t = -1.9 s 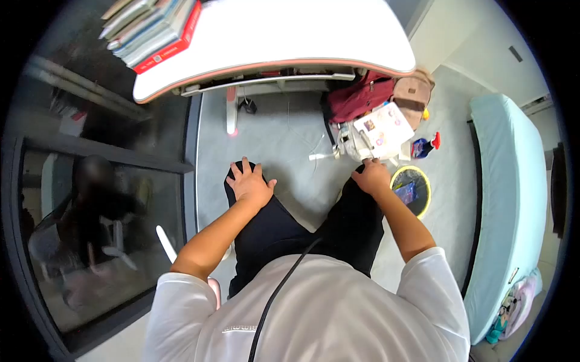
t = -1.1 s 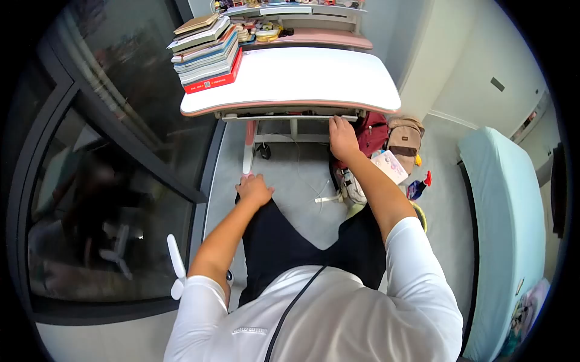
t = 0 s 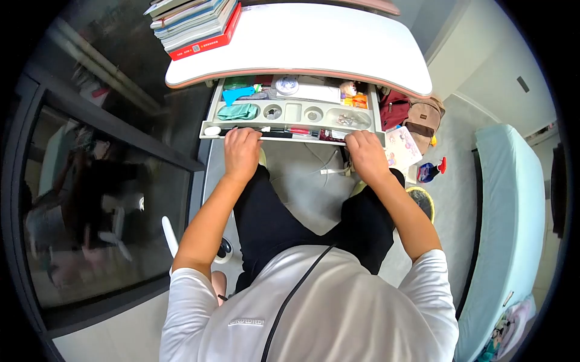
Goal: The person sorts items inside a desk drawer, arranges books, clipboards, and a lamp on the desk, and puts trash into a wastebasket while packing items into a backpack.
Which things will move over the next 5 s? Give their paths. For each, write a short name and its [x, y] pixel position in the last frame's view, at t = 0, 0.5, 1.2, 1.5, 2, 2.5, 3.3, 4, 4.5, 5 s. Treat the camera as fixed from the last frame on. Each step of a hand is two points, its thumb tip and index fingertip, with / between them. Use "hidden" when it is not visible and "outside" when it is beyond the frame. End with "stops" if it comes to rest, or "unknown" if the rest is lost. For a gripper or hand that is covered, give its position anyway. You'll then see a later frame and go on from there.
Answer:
mint green cloth: [238, 112] [238, 112] [238, 112] [238, 112] [242, 108] [244, 90] [271, 86] [470, 160] hidden hidden
small clear plastic bag: [355, 119] [355, 119] [355, 119] [355, 119] [355, 119] [355, 119] [355, 119] [355, 119] [355, 119] [361, 108]
left hand: [260, 141]/[259, 135] [259, 138]/[258, 132] [260, 137]/[257, 132] [260, 139]/[257, 133] [230, 104]/[230, 100] [226, 79]/[226, 79] [237, 77]/[242, 85] [288, 115]/[293, 103] [277, 113]/[278, 101] [280, 117]/[282, 106]
right hand: [351, 149]/[350, 141] [354, 147]/[351, 139] [353, 146]/[352, 139] [350, 146]/[350, 137] [293, 111]/[293, 103] [257, 93]/[257, 85] [303, 79]/[297, 78] [465, 170]/[479, 155] [391, 113]/[391, 103] [366, 107]/[367, 105]

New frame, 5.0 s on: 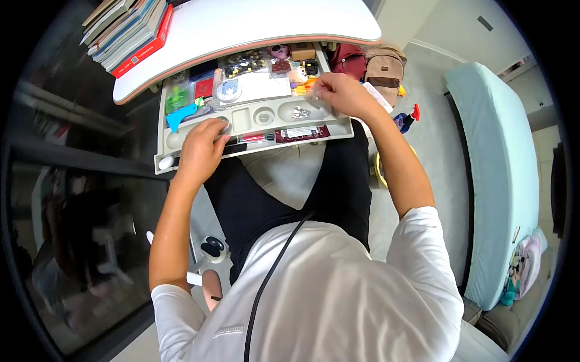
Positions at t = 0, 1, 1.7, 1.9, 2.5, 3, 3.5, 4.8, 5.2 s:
small clear plastic bag: [313, 98] [309, 92] [300, 102] [288, 98] [288, 106] [305, 101] [300, 109] stops
long white box: [261, 87] [261, 87] [261, 87] [261, 87] [261, 87] [261, 87] [261, 87] [255, 69] [265, 62]
round blue and white container: [229, 91] [229, 91] [229, 91] [229, 91] [229, 91] [229, 91] [229, 91] [198, 95] [219, 91]
left hand: [227, 137]/[225, 124] [285, 115]/[281, 111] [294, 99]/[292, 100] [274, 92]/[281, 92] [278, 107]/[274, 108] [288, 104]/[280, 97] [269, 116]/[267, 105] [206, 101]/[187, 86] [223, 103]/[209, 75]
right hand: [319, 94]/[319, 90] [315, 90]/[314, 87] [308, 102]/[302, 85] [298, 101]/[295, 94] [293, 107]/[294, 109] [324, 71]/[324, 63] [298, 79]/[301, 69] [284, 63]/[280, 54] [286, 73]/[289, 62]

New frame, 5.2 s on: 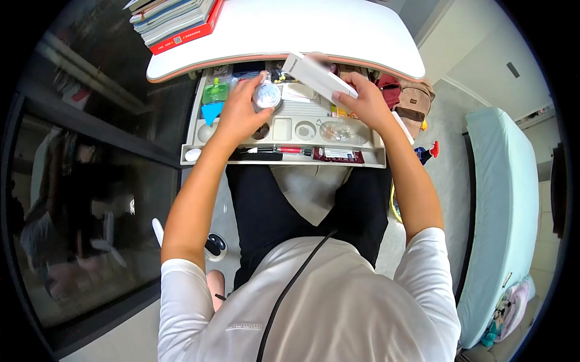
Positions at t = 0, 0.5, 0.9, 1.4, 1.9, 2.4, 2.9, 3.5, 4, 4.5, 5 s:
long white box: [319, 78] [310, 91] [305, 92] [307, 102] [314, 118] [447, 169] hidden hidden [409, 201] stops
small peach plush toy: hidden hidden hidden [347, 95] [347, 95] [347, 95] [347, 95] [317, 85] [303, 94] [303, 96] [310, 98]
orange wrapper: [356, 110] [356, 110] [356, 110] [356, 110] [356, 110] [356, 110] [356, 110] [356, 110] [355, 103] [359, 91] [348, 100]
left hand: [270, 108]/[261, 76] [296, 88]/[302, 87] [288, 87]/[294, 86] [319, 113]/[319, 103] [326, 109]/[325, 102] [322, 117]/[327, 115] [267, 115]/[263, 100] [321, 95]/[317, 85] [305, 98]/[301, 88] [304, 99]/[301, 88] [311, 104]/[309, 91]
right hand: [338, 94]/[341, 84] [330, 102]/[324, 91] [343, 120]/[335, 97] [334, 127]/[331, 117] [332, 130]/[331, 136] [448, 183]/[451, 179] [400, 128]/[402, 115] [327, 92]/[320, 79] [357, 111]/[356, 102] [358, 85]/[351, 88] [353, 118]/[353, 101]

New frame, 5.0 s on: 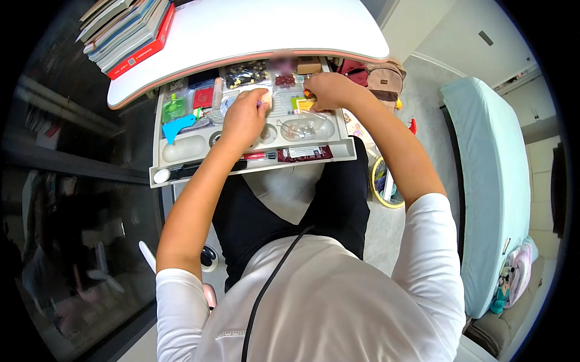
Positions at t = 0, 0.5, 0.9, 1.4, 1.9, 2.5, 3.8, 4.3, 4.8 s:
small peach plush toy: [265, 100] [268, 102] [279, 106] stops
orange wrapper: [308, 93] [308, 89] hidden hidden hidden hidden [319, 146] [325, 143] [329, 142]
yellow and white card: [307, 105] [313, 101] [301, 86] [303, 82] [313, 70] [320, 75] [280, 140] [286, 136] [296, 129]
left hand: [268, 105]/[265, 92] [268, 109]/[267, 94] [275, 100]/[267, 84] [273, 105]/[271, 96] [268, 102]/[265, 95] [294, 79]/[289, 75] [268, 157]/[262, 126] [269, 157]/[262, 122] [285, 143]/[290, 159]
right hand: [316, 111]/[313, 93] [313, 100]/[312, 89] [301, 87]/[300, 84] [304, 83]/[301, 75] [313, 68]/[315, 64] [326, 81]/[324, 78] [301, 147]/[300, 143] [308, 144]/[305, 137] [313, 139]/[310, 126]

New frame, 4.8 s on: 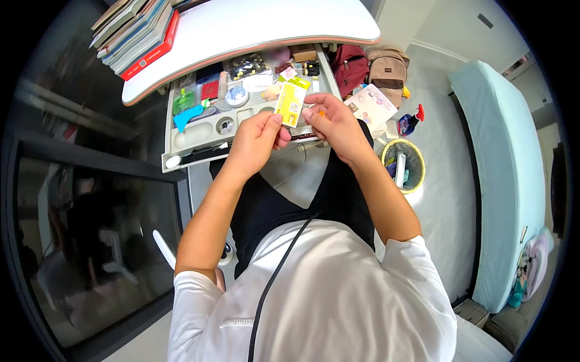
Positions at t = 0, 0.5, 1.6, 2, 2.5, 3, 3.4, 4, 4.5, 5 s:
orange wrapper: [322, 113] [352, 147] [350, 148] [353, 147] [367, 144] [365, 145] [406, 161] hidden hidden hidden
yellow and white card: [290, 104] [333, 118] [339, 118] [345, 119] [362, 128] [363, 129] [409, 145] [400, 162] hidden hidden
left hand: [278, 115]/[285, 131] [319, 126]/[322, 141] [316, 108]/[320, 121] [322, 111]/[326, 122] [342, 127]/[344, 137] [345, 124]/[348, 135] [333, 131]/[337, 131] [260, 113]/[257, 106] [221, 127]/[219, 119] [209, 150]/[212, 146]
right hand: [306, 110]/[304, 101] [341, 122]/[336, 122] [343, 128]/[339, 127] [349, 128]/[345, 126] [380, 126]/[366, 123] [376, 125]/[366, 120] [414, 146]/[410, 142] [387, 109]/[389, 105] [311, 100]/[309, 96] [306, 142]/[309, 133]

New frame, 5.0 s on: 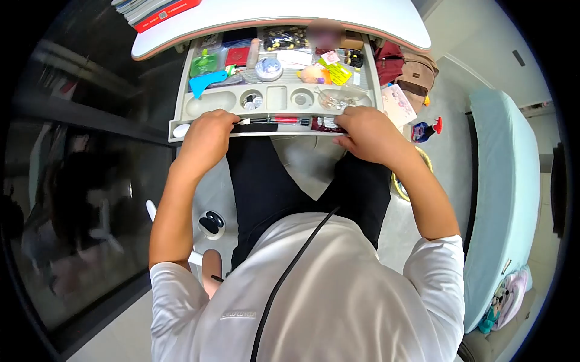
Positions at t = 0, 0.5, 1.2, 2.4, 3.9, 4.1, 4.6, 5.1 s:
blue plastic scraper: [207, 82] [207, 82] [207, 82] [207, 82] [216, 52] [234, 61] [232, 62] [222, 60]
long black case: [251, 129] [235, 129] [229, 129] [243, 127] stops
left hand: [231, 126]/[234, 121] [214, 129]/[217, 125] [214, 140]/[212, 127] [201, 109]/[201, 99] [212, 64]/[217, 57] [225, 72]/[226, 67] [229, 80]/[226, 68] [260, 76]/[261, 63]
right hand: [342, 139]/[346, 130] [269, 136]/[260, 122] [253, 139]/[252, 126] [276, 87]/[276, 84] [283, 72]/[282, 69] [286, 67]/[293, 62] [285, 53]/[289, 42] [301, 54]/[306, 46]

